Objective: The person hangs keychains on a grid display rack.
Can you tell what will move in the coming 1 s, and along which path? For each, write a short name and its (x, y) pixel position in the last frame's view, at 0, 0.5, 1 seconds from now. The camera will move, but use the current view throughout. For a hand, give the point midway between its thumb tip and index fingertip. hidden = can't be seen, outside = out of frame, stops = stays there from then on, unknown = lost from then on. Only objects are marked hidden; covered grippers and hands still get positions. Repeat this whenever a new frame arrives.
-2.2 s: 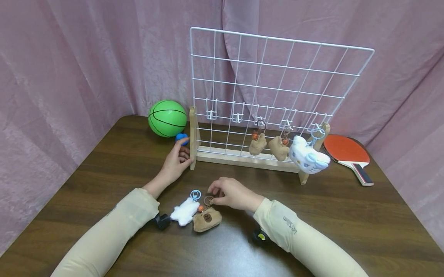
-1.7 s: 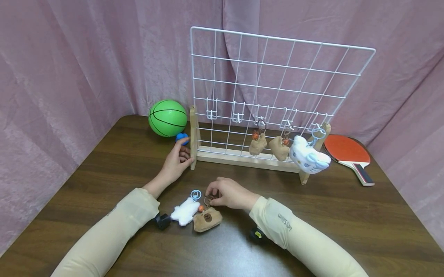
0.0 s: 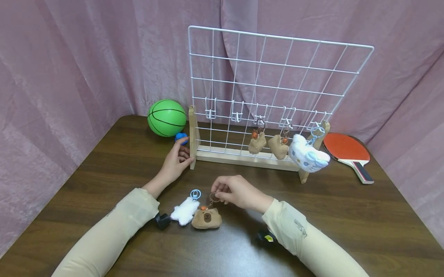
brown capybara plush keychain: (207, 219) (209, 217) (223, 204)
right hand: (213, 194) (216, 192) (223, 185)

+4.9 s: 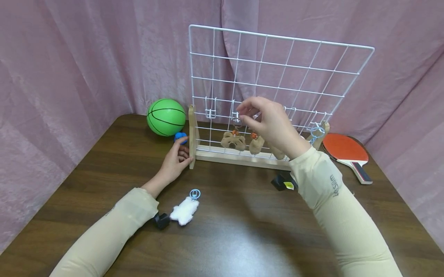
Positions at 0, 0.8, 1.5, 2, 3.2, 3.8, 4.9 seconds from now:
right hand: (238, 114) (229, 140) (213, 166) (203, 178) (195, 190) (193, 193) (193, 194)

